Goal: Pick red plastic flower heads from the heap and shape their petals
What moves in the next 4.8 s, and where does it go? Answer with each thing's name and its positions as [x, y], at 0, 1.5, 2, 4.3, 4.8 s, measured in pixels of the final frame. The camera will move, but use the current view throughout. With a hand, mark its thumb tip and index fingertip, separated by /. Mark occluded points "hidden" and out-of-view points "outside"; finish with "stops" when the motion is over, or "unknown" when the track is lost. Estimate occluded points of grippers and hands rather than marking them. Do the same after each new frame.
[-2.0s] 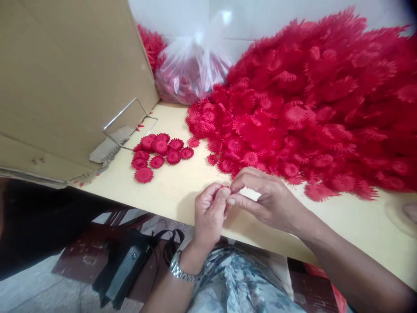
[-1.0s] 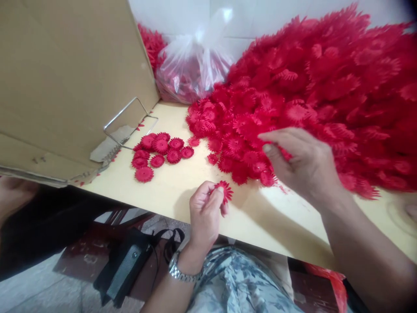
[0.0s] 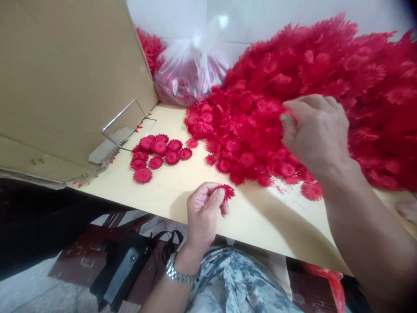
left hand: [224, 187]/[225, 194] [220, 185]/[218, 197] [212, 181]/[224, 191] unknown
right hand: [286, 117]/[277, 118] [270, 135]/[261, 128] [233, 181]/[231, 185] [359, 87]/[368, 82] [376, 65]/[413, 39]

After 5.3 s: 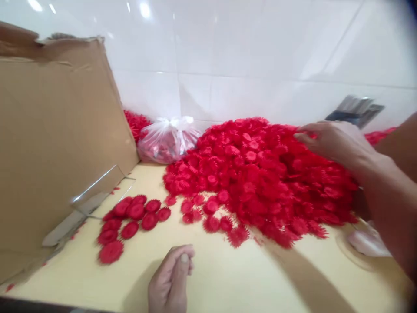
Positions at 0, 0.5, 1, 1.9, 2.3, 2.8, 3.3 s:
red flower head stack: hidden hidden hidden [159, 239] [160, 249] [181, 262] [231, 271]
red flower head stack: [111, 252] [111, 252] [111, 252] [118, 254] [118, 253] [123, 248] [123, 248]
right hand: [292, 137]/[292, 136] [218, 224]/[209, 212] [224, 214]/[220, 210] [169, 237]/[167, 245] [170, 247]/[167, 255] [196, 269]/[187, 273] [241, 279]/[234, 288]

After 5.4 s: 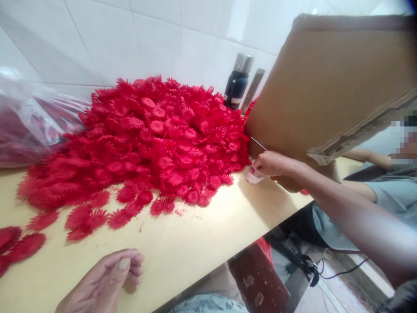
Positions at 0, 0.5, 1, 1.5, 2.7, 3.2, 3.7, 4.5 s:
red flower head stack: hidden hidden [241, 171] [106, 261] hidden hidden hidden hidden
right hand: [260, 171]/[263, 176] [263, 166]/[267, 171] [248, 170]/[247, 172] [136, 239]/[139, 245] [50, 271]/[43, 290] [43, 234]/[51, 183] [72, 198]/[92, 161] [52, 249]/[67, 187]

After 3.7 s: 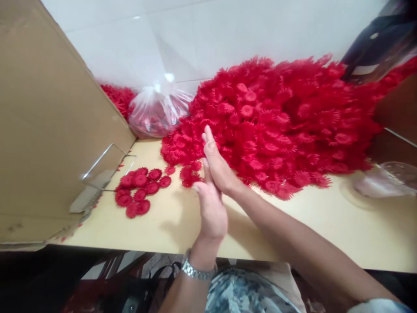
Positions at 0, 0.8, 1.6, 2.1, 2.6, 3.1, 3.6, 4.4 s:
right hand: [204, 153]/[205, 132] [200, 179]/[198, 146] [198, 173]/[195, 145] [191, 175]/[184, 142] [192, 183]/[185, 156] [195, 192]/[186, 158] [191, 201]/[183, 159] [221, 184]/[213, 178]

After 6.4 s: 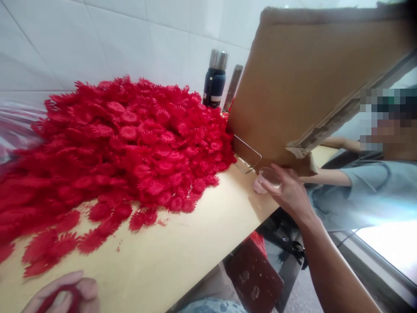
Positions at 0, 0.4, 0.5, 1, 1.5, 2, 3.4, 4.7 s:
red flower head stack: hidden [75, 295] [78, 295] [104, 277] [118, 267] [118, 258] [66, 296] [72, 302]
clear plastic cup: [267, 181] [268, 184] [259, 190] [244, 204] [223, 224] [223, 224] hidden hidden
right hand: [262, 180]/[270, 164] [264, 184]/[271, 164] [250, 187]/[253, 167] [99, 291]/[98, 268] [121, 266]/[113, 271] [140, 231]/[127, 234] [102, 254]/[88, 246] [110, 268]/[70, 290]

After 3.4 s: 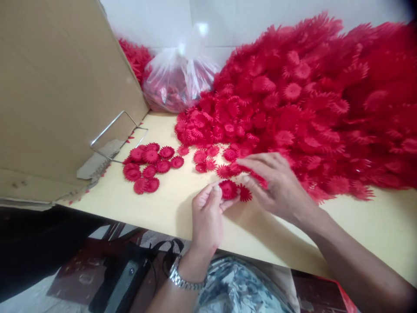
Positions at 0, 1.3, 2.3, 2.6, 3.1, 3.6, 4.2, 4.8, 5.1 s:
red flower head stack: [227, 189] [224, 194] [220, 192] [215, 191] [222, 192] [224, 197] [217, 195] [212, 195] [211, 193]
left hand: [224, 184]/[229, 189] [216, 189]/[223, 187] [208, 187]/[216, 188] [206, 184]/[215, 185] [213, 186]/[223, 185] [225, 188]/[226, 190] [215, 180]/[215, 198] [223, 190]/[224, 197] [218, 186]/[219, 205]
right hand: [243, 179]/[235, 167] [245, 191]/[223, 187] [249, 185]/[226, 178] [241, 175]/[231, 165] [231, 184]/[221, 187] [229, 187]/[222, 182] [226, 187]/[223, 192] [231, 179]/[226, 184] [229, 180]/[224, 184]

